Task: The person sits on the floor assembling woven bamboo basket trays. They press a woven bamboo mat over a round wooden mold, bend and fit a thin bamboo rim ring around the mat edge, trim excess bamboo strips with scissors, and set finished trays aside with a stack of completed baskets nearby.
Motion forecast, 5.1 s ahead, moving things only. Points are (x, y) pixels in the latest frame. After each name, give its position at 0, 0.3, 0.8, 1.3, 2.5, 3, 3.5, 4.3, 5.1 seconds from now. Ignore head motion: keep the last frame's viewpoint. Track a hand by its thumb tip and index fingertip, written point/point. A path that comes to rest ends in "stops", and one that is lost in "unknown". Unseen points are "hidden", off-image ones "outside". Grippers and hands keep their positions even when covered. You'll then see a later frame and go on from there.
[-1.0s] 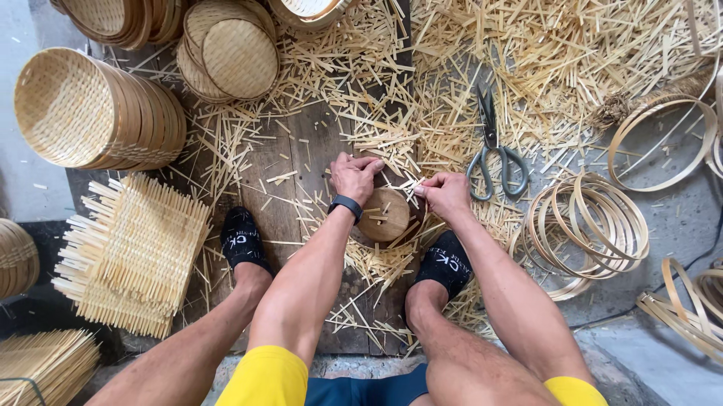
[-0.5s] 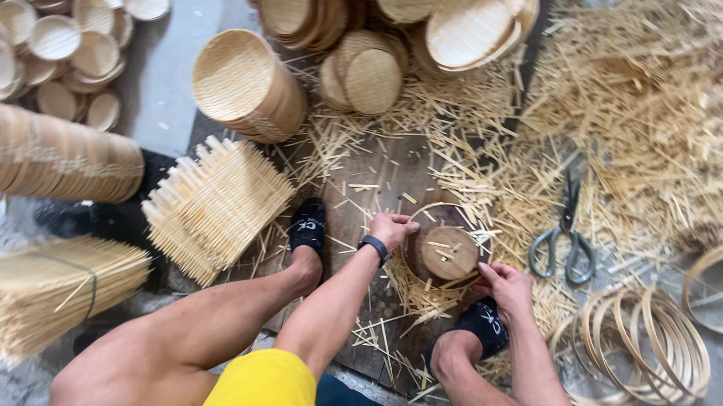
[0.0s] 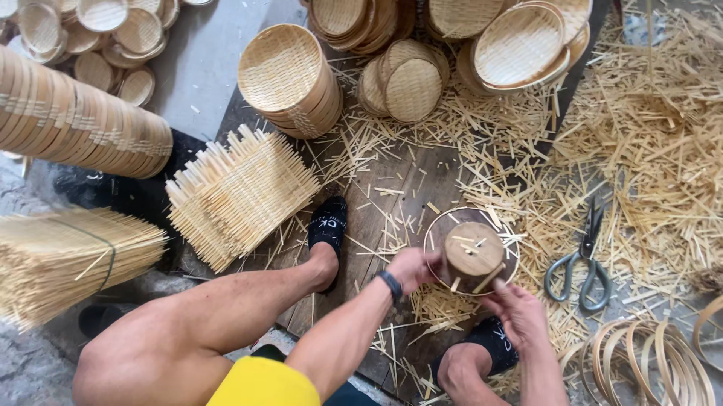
round wooden mold: (472, 250) (467, 254) (498, 255) (504, 252) (503, 277) (480, 254) (471, 240) (463, 239) hidden
round woven bamboo tray: (471, 250) (467, 254) (498, 239) (514, 231) (415, 140) (277, 55) (274, 64) stops
square woven bamboo mat: (253, 192) (253, 192) (253, 192) (253, 192) (253, 192) (253, 192) (253, 192) (290, 171) (458, 246)
left hand: (442, 246)/(447, 251) (441, 268)/(438, 273) (472, 258)/(474, 234) (492, 230)/(492, 220) (385, 184)/(402, 178) (287, 111)/(296, 92) (296, 109)/(295, 89) (310, 185)/(301, 178) (420, 235)/(412, 223)
right hand: (501, 283)/(498, 284) (484, 284)/(481, 288) (488, 265)/(515, 252) (490, 257)/(506, 257) (528, 294)/(511, 269) (535, 269)/(511, 265) (497, 264)/(490, 261) (532, 264)/(532, 261) (491, 267)/(501, 260)

